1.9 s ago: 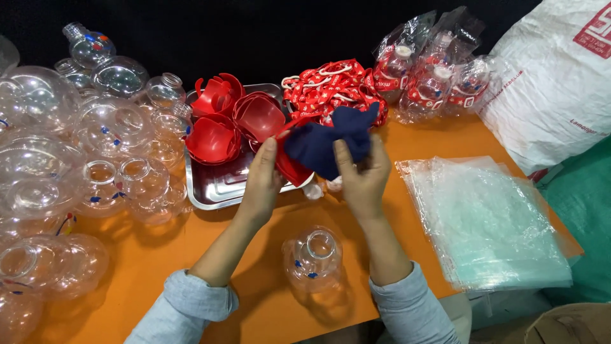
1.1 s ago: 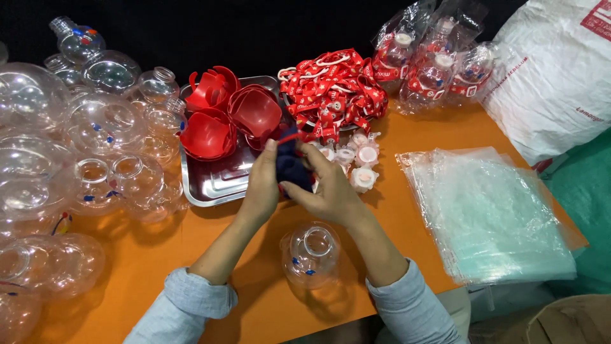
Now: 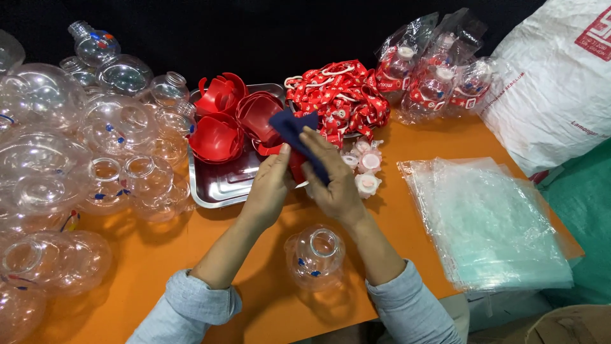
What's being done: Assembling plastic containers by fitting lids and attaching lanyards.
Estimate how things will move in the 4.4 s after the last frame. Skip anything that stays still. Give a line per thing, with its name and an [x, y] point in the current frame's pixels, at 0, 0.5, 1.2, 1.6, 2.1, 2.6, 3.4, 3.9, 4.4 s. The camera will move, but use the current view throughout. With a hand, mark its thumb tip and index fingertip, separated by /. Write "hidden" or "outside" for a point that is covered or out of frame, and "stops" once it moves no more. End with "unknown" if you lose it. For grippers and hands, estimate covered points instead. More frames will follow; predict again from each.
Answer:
red plastic helmet-shaped cover: [294, 164] [295, 170] [315, 193] [323, 182] [312, 192] [313, 181] [305, 186] [304, 183] [301, 175]
navy blue cloth: [299, 139] [295, 144] [327, 170] [345, 167] [326, 164] [349, 162] [314, 174] [314, 169] [319, 166]
left hand: [284, 152]/[297, 166] [274, 140]/[317, 174] [339, 215]/[303, 205] [336, 197]/[304, 199] [306, 164]/[294, 202] [290, 149]/[294, 190] [272, 139]/[287, 176] [265, 140]/[291, 169] [261, 131]/[295, 161]
right hand: [305, 165]/[302, 135] [309, 167]/[292, 140] [308, 166]/[306, 155] [355, 135]/[349, 149] [325, 147]/[316, 156] [362, 128]/[348, 150] [291, 186]/[300, 166] [307, 171]/[296, 161] [303, 183]/[296, 173]

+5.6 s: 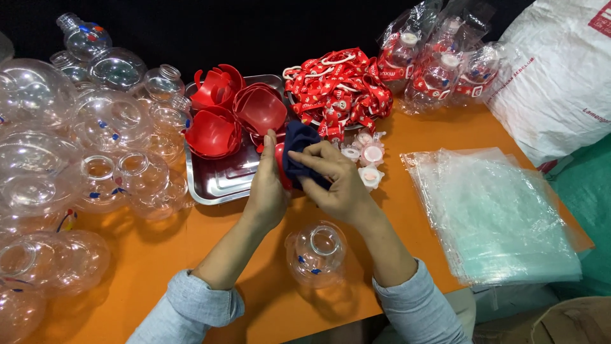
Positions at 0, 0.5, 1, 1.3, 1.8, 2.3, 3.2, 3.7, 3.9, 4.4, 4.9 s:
red plastic helmet-shaped cover: [284, 166] [301, 174] [294, 181] [312, 171] [325, 177] [322, 154] [305, 165] [296, 156] [306, 155] [294, 153] [305, 161]
navy blue cloth: [304, 153] [316, 166] [304, 171] [328, 159] [354, 146] [344, 150] [312, 186] [294, 180] [302, 175] [294, 181] [314, 170]
left hand: [266, 135]/[271, 124] [296, 144]/[310, 127] [296, 133]/[333, 143] [330, 195]/[334, 178] [320, 189]/[332, 183] [302, 155]/[314, 151] [282, 143]/[307, 139] [276, 140]/[298, 164] [290, 142]/[308, 167] [274, 135]/[296, 160] [284, 146]/[303, 168]
right hand: [300, 178]/[289, 156] [316, 153]/[305, 136] [295, 173]/[293, 141] [322, 151]/[319, 161] [357, 129]/[350, 162] [339, 138]/[329, 140] [287, 178]/[293, 171] [287, 186]/[286, 178] [301, 173]/[302, 173] [292, 191]/[296, 190] [311, 173]/[305, 169]

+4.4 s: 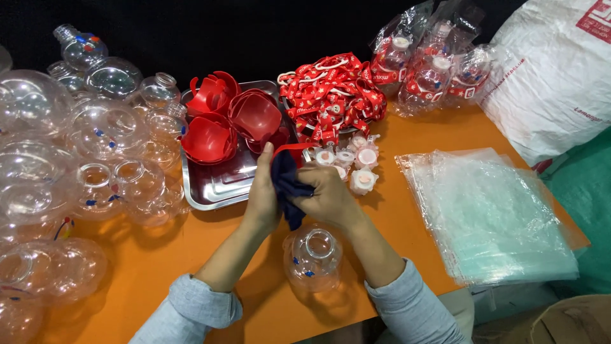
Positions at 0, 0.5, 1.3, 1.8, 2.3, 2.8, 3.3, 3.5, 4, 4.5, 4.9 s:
red plastic helmet-shaped cover: [288, 157] [300, 164] [296, 159] [289, 171] [290, 172] [282, 160] [290, 163] [297, 161] [307, 157] [281, 169] [284, 151]
navy blue cloth: [289, 184] [309, 173] [302, 172] [306, 171] [316, 152] [290, 173] [322, 157] [332, 155] [346, 148] [289, 147] [309, 148]
left hand: [268, 139]/[291, 163] [279, 150]/[298, 170] [270, 153]/[295, 152] [263, 154]/[287, 161] [268, 142]/[298, 157] [267, 142]/[292, 157] [298, 163]/[279, 138] [318, 176]/[281, 135] [293, 159]/[293, 157] [275, 147]/[289, 137] [272, 144]/[290, 148]
right hand: [288, 194]/[291, 193] [306, 175]/[300, 172] [290, 175]/[291, 168] [299, 168]/[309, 164] [310, 156]/[315, 155] [295, 197]/[286, 187] [321, 154]/[321, 159] [327, 148]/[331, 163] [342, 145]/[327, 152] [286, 173]/[284, 147] [305, 155]/[313, 147]

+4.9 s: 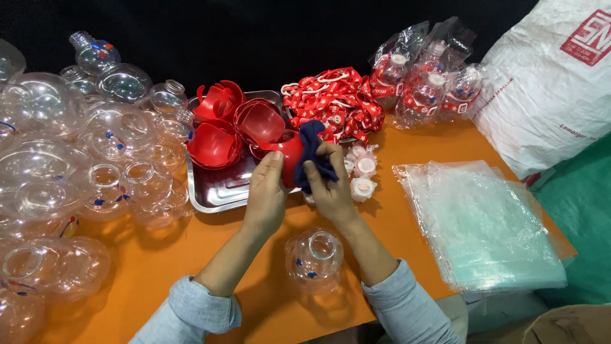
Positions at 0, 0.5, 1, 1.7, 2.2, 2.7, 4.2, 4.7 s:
red plastic helmet-shaped cover: [289, 158] [289, 159] [307, 172] [317, 170] [310, 162] [314, 171] [308, 178] [303, 178]
navy blue cloth: [313, 155] [306, 154] [327, 160] [352, 163] [340, 164] [331, 189] [335, 157] [312, 161]
left hand: [278, 151]/[295, 154] [295, 163]/[312, 163] [305, 159]/[329, 169] [294, 164]/[292, 145] [303, 167]/[292, 138] [334, 180]/[298, 138] [295, 158]/[313, 169] [291, 164]/[312, 177]
right hand: [310, 162]/[317, 155] [297, 176]/[299, 142] [323, 162]/[325, 153] [342, 157]/[333, 158] [320, 156]/[313, 162] [334, 178]/[328, 167] [337, 143]/[341, 149] [294, 179]/[298, 163]

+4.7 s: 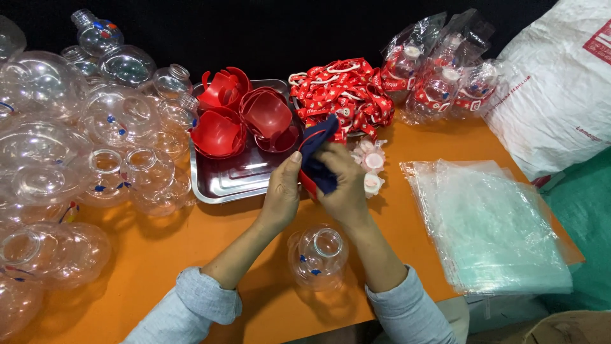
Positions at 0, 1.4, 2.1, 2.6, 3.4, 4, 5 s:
red plastic helmet-shaped cover: [308, 172] [313, 166] [314, 154] [318, 156] [314, 158] [283, 157] [286, 153]
navy blue cloth: [319, 155] [345, 154] [346, 159] [363, 144] [366, 142] [292, 143] [303, 143]
left hand: [297, 157]/[318, 171] [300, 155]/[314, 142] [323, 173]/[304, 128] [325, 174]/[299, 125] [323, 164]/[310, 154] [278, 143]/[296, 152] [272, 137]/[291, 138]
right hand: [299, 174]/[304, 157] [352, 142]/[352, 144] [347, 150]/[340, 172] [374, 129]/[358, 126] [369, 135]/[358, 139] [304, 171]/[292, 138] [308, 171]/[301, 140]

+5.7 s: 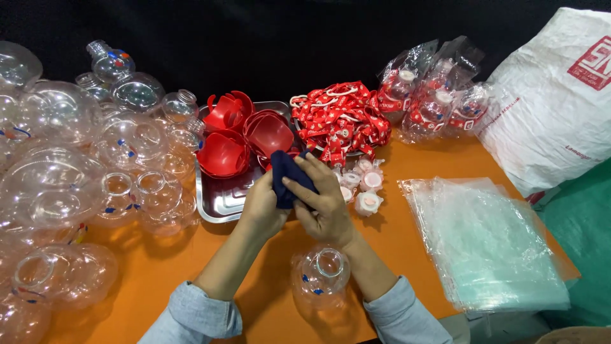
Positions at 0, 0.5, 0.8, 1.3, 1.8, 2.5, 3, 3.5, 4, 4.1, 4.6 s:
red plastic helmet-shaped cover: [286, 175] [286, 175] [308, 192] [305, 187] [285, 191] [306, 217] [298, 227] [299, 234] [287, 237] [289, 238] [294, 240]
navy blue cloth: [289, 178] [302, 174] [318, 161] [329, 179] [334, 183] [356, 252] [354, 252] [379, 262] stops
left hand: [285, 169]/[295, 175] [279, 162]/[301, 163] [300, 175]/[318, 187] [283, 168]/[293, 175] [280, 175]/[292, 156] [311, 197]/[311, 187] [308, 202]/[309, 201] [309, 210]/[310, 205] [293, 211]/[296, 207] [298, 214]/[300, 209] [303, 219]/[305, 215]
right hand: [295, 199]/[282, 179] [309, 199]/[304, 170] [329, 185]/[321, 156] [328, 175]/[316, 195] [346, 179]/[332, 201] [360, 265]/[367, 233] [359, 289]/[349, 243] [337, 307]/[372, 257] [319, 297]/[343, 227] [323, 294]/[333, 231] [326, 287]/[323, 247]

